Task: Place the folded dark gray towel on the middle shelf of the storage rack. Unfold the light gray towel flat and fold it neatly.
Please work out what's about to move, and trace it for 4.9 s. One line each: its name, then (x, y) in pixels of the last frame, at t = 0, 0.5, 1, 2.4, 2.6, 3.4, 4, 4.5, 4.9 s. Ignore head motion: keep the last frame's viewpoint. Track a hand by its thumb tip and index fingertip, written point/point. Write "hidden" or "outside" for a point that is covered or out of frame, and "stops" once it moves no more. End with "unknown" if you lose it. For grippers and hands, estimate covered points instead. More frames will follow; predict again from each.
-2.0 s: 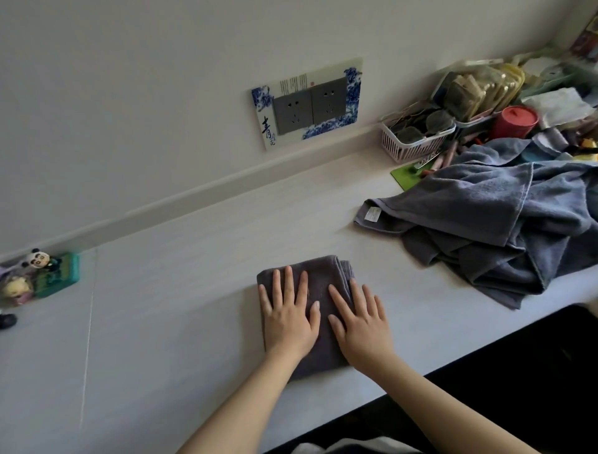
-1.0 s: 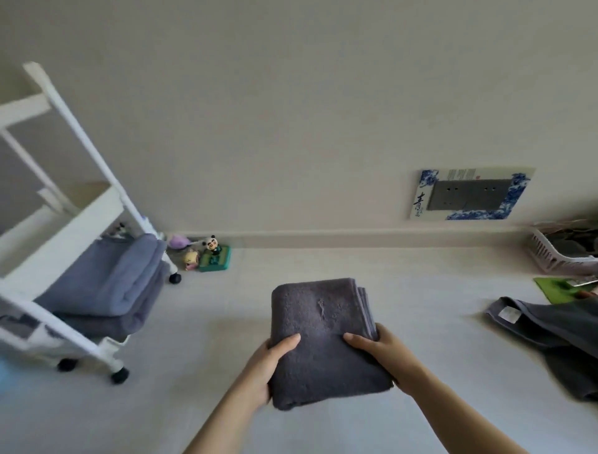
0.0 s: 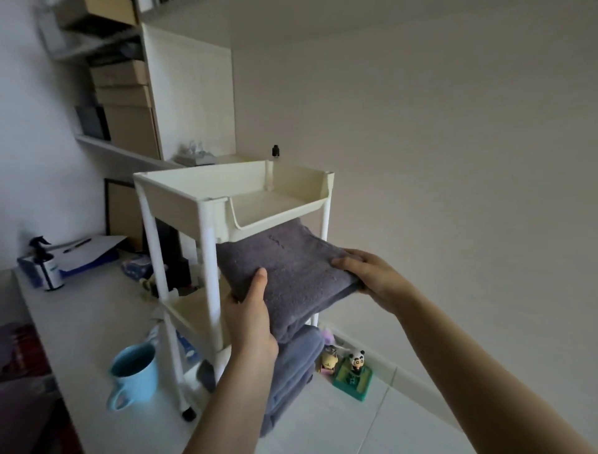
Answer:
folded dark gray towel: (288, 273) (248, 277) (249, 267) hidden hidden hidden hidden (246, 274) (246, 274)
left hand: (262, 268)/(248, 272) (240, 281)/(197, 281) (254, 285)/(228, 258) unknown
right hand: (329, 260)/(325, 254) (284, 264)/(280, 248) (296, 268)/(295, 254) unknown

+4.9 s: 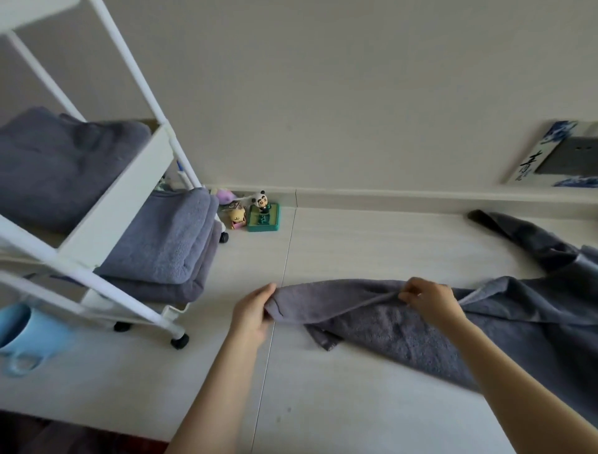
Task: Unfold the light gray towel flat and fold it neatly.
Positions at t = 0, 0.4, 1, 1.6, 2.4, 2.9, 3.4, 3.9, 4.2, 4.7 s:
light gray towel with white tag: (486, 328) (442, 287) (446, 286) (473, 301) (440, 333) (447, 346) (415, 336) (412, 337) (421, 335) (430, 331)
left hand: (274, 287)/(278, 288) (258, 227)/(274, 226) (296, 302)/(293, 307) (262, 304)/(269, 310) (302, 345)/(291, 317) (319, 343)/(304, 322) (293, 316)/(282, 288) (326, 327)/(318, 299) (408, 326)/(395, 297) (460, 313)/(440, 290)
right hand: (400, 294)/(401, 296) (408, 193)/(405, 197) (373, 296)/(374, 293) (414, 309)/(420, 308) (348, 367)/(352, 357) (363, 352)/(377, 329) (338, 328)/(352, 307) (460, 332)/(472, 314) (437, 342)/(438, 322) (493, 334)/(486, 316)

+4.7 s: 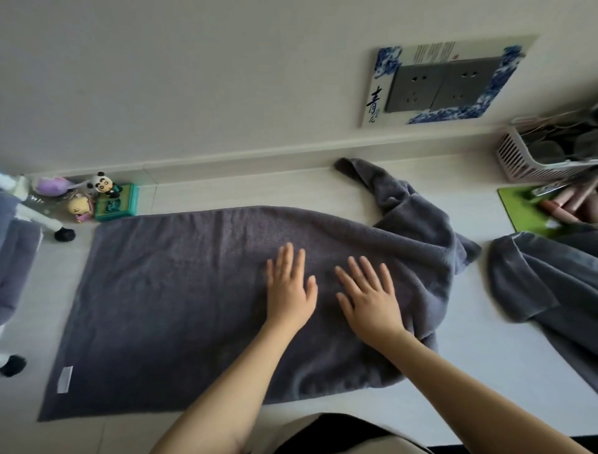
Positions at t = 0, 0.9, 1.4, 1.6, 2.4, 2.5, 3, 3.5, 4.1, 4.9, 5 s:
light gray towel with white tag: (285, 300) (284, 293) (286, 289) (282, 277) (278, 270) (274, 265) (301, 264) (281, 253) (273, 263) (290, 282) (291, 283)
left hand: (312, 277)/(301, 254) (334, 272)/(324, 249) (350, 236)/(341, 226) (339, 223)/(326, 205) (347, 225)/(338, 204) (341, 225)/(332, 206) (320, 216)/(309, 195) (337, 222)/(323, 202) (347, 273)/(326, 253) (312, 321)/(303, 300) (324, 327)/(313, 306)
right hand: (341, 293)/(343, 272) (431, 196)/(430, 200) (428, 208)/(426, 200) (420, 221)/(425, 212) (403, 200)/(433, 210) (406, 200)/(439, 209) (482, 181)/(505, 180) (427, 225)/(428, 219) (425, 293)/(458, 277) (555, 348)/(552, 327) (534, 355)/(532, 332)

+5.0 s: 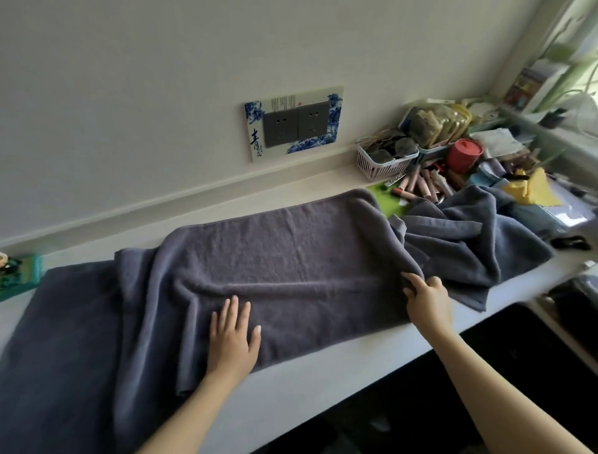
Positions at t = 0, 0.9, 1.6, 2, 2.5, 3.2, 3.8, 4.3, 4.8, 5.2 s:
light gray towel with white tag: (220, 295) (255, 302) (326, 237) (429, 249) (482, 224) (274, 300) (208, 335) (194, 344) stops
left hand: (258, 324)/(247, 314) (340, 307)/(327, 301) (456, 227)/(443, 252) (487, 180)/(460, 180) (536, 90)/(517, 104) (239, 118)/(260, 131) (59, 319)/(85, 318) (72, 417)/(40, 452) (53, 432)/(54, 446) (56, 429)/(63, 434)
right hand: (408, 287)/(404, 273) (420, 285)/(415, 293) (472, 248)/(476, 239) (561, 213)/(559, 217) outside (307, 203)/(310, 225) (72, 401)/(77, 414) (101, 425)/(104, 412) (156, 411)/(173, 392) (207, 392)/(227, 372)

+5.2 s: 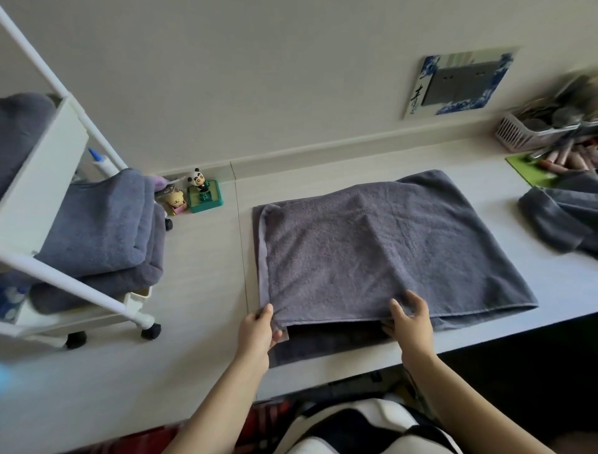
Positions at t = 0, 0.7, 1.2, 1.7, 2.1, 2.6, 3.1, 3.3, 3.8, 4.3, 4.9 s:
light gray towel with white tag: (383, 257) (382, 269) (379, 267) (380, 262) (373, 261) (368, 258) (369, 256) (371, 257) (369, 255) (371, 256) (375, 254)
left hand: (271, 305)/(276, 310) (269, 328)/(267, 335) (322, 325)/(308, 303) (335, 313)/(321, 282) (352, 310)/(344, 282) (375, 294)/(362, 268) (430, 325)/(419, 313) (427, 318)/(420, 314) (424, 324)/(415, 319) (425, 297)/(425, 270) (393, 273)/(385, 248)
right hand: (393, 301)/(402, 291) (401, 339)/(387, 322) (399, 336)/(387, 321) (414, 315)/(420, 290) (482, 279)/(498, 272) (497, 276)/(513, 259) (492, 290)/(500, 273) (496, 287)/(501, 273) (503, 296)/(498, 278) (507, 294)/(512, 274) (479, 283)/(488, 262)

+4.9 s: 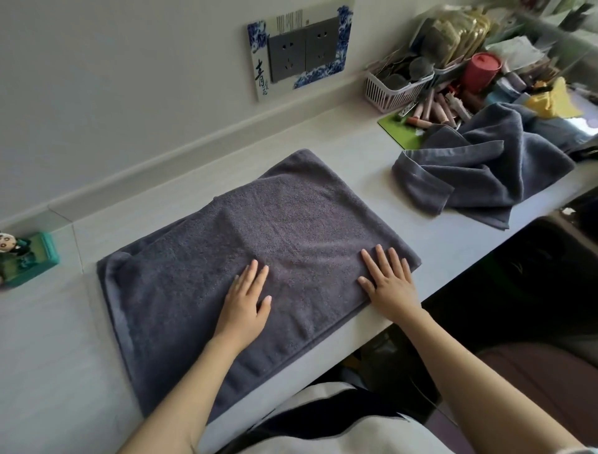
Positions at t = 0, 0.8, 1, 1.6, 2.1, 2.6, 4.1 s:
light gray towel with white tag: (250, 276) (268, 275) (268, 278) (267, 275) (267, 275) (279, 281) (283, 247)
left hand: (270, 296)/(263, 264) (251, 295)/(242, 283) (214, 321)/(214, 299) (141, 351)/(145, 346) (180, 371)/(155, 355) (210, 356)/(199, 365) (212, 177)/(207, 187)
right hand: (360, 275)/(366, 248) (301, 265)/(286, 242) (273, 321)/(270, 282) (257, 322)/(256, 293) (234, 367)/(235, 350) (275, 342)/(287, 356) (288, 179)/(297, 168)

